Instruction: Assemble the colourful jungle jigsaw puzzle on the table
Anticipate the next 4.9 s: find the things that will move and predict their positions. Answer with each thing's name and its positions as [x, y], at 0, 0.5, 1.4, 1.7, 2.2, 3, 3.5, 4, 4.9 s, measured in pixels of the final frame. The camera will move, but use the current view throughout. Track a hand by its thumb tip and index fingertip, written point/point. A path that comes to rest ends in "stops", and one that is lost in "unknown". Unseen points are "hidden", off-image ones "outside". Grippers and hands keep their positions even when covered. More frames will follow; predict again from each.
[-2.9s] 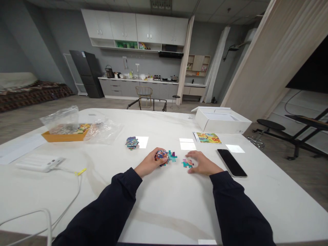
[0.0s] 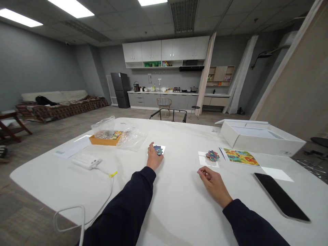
dark blue corner puzzle piece: [157, 149] [157, 148] [197, 172] [203, 177] [202, 176] [194, 163] [191, 163] [183, 161] [183, 161]
blue and orange puzzle piece: hidden hidden [157, 149] [157, 149] [157, 149] [157, 149] [157, 149] [156, 149] [188, 161]
right hand: [198, 172]/[200, 176] [199, 172]/[199, 176] [202, 167]/[199, 164] [204, 169]/[204, 167] [201, 180]/[199, 169] [197, 167]/[194, 160] [195, 168]/[191, 159] [196, 168]/[193, 162] [190, 161]/[190, 157]

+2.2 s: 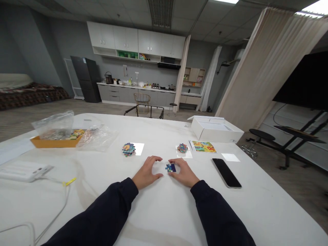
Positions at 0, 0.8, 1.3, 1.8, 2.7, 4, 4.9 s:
dark blue corner puzzle piece: [171, 167] [165, 157] [161, 157] [154, 155] stops
blue and orange puzzle piece: [128, 147] [128, 147] [128, 147] [127, 147] [160, 155] stops
left hand: [161, 174]/[163, 162] [154, 165]/[154, 161] [156, 169]/[160, 161] [144, 157]/[145, 149] [161, 161]/[157, 154] [145, 154]/[145, 149] [132, 149]/[126, 144]
right hand: [171, 171]/[170, 162] [169, 160]/[166, 154] [167, 161]/[163, 153] [168, 161]/[165, 156] [162, 155]/[163, 151] [167, 156]/[164, 152] [170, 159]/[166, 158]

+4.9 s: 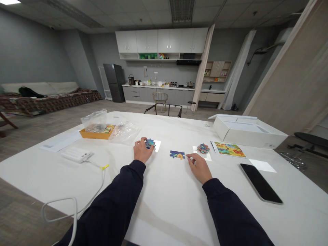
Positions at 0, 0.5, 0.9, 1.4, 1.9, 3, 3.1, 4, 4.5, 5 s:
blue and teal edge puzzle piece: [150, 142] [155, 142] [190, 159] [186, 155] [194, 158] [195, 157] [196, 157] [195, 157] [194, 158] [190, 156]
left hand: [152, 144]/[148, 140] [158, 147]/[155, 140] [183, 166]/[183, 154] [181, 166]/[183, 160] stops
right hand: [189, 158]/[186, 157] [188, 157]/[186, 155] [190, 154]/[192, 153] [190, 153]/[188, 151] [195, 161]/[193, 156] [198, 161]/[195, 154] [199, 162]/[194, 155] [197, 162]/[194, 154] [195, 161]/[194, 154] [192, 159]/[189, 154]

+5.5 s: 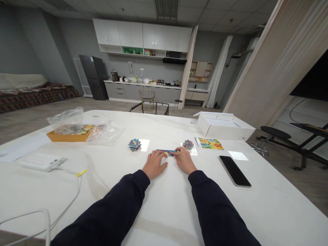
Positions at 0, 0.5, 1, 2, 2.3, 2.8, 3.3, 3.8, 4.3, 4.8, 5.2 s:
blue and green edge puzzle piece: [134, 143] [134, 143] [133, 142] [185, 155] [178, 153] [177, 153] [178, 153] stops
blue and purple corner puzzle piece: hidden hidden hidden [135, 143] [135, 143] [135, 143] [135, 143] [135, 143] [135, 142] [135, 143] [172, 159]
left hand: [166, 163]/[167, 157] [164, 160]/[166, 156] [137, 145]/[132, 140] [169, 161]/[170, 154] [169, 161]/[171, 156] [169, 161]/[170, 156] [168, 161]/[170, 156] [158, 152]/[159, 146] [137, 145]/[132, 141] [138, 144]/[133, 139] [176, 160]/[172, 153]
right hand: [176, 156]/[170, 153] [187, 155]/[184, 156] [189, 156]/[187, 158] [186, 150]/[184, 150] [180, 150]/[177, 150] [181, 155]/[180, 155] [181, 158]/[179, 155] [184, 158]/[182, 155] [190, 160]/[186, 157] [189, 158]/[188, 156] [179, 152]/[179, 150]

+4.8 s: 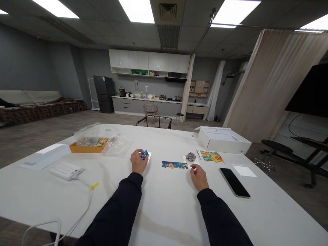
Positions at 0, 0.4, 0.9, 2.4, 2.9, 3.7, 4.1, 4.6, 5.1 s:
blue and purple corner puzzle piece: [144, 154] [178, 168] [192, 162] [191, 167] stops
red and teal puzzle piece: hidden [144, 154] [144, 154] [143, 154] [166, 171] [159, 170] stops
left hand: [147, 155]/[143, 151] [181, 170]/[177, 163] [177, 172]/[179, 167] [143, 157]/[140, 151] [162, 173]/[164, 166] [154, 173]/[158, 164] stops
right hand: [192, 168]/[191, 167] [183, 163]/[183, 161] [190, 163]/[192, 161] [197, 163]/[196, 164] stops

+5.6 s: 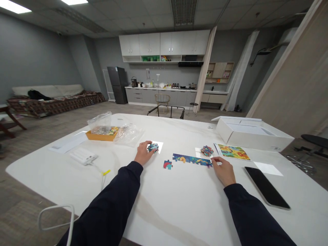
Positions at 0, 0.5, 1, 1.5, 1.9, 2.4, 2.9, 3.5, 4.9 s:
light blue leafy corner puzzle piece: [153, 146] [167, 162] [170, 190] [171, 194] [164, 195] stops
light blue and purple puzzle piece: hidden hidden [154, 147] [154, 147] [154, 147] [153, 147] [162, 148] [178, 193] [176, 199]
left hand: [154, 149]/[153, 144] [164, 166]/[165, 154] [169, 200]/[169, 183] [168, 201]/[169, 190] [159, 202]/[163, 188] [156, 149]/[151, 143] [163, 155]/[160, 148] [163, 209]/[166, 197] [163, 198]/[165, 194]
right hand: [213, 160]/[212, 160] [213, 159]/[212, 160] [213, 160]/[212, 160] [213, 160]/[212, 161] [213, 160]/[212, 161] [213, 160]/[212, 161] [210, 157]/[210, 157] [174, 183]/[176, 186] [178, 177]/[182, 178]

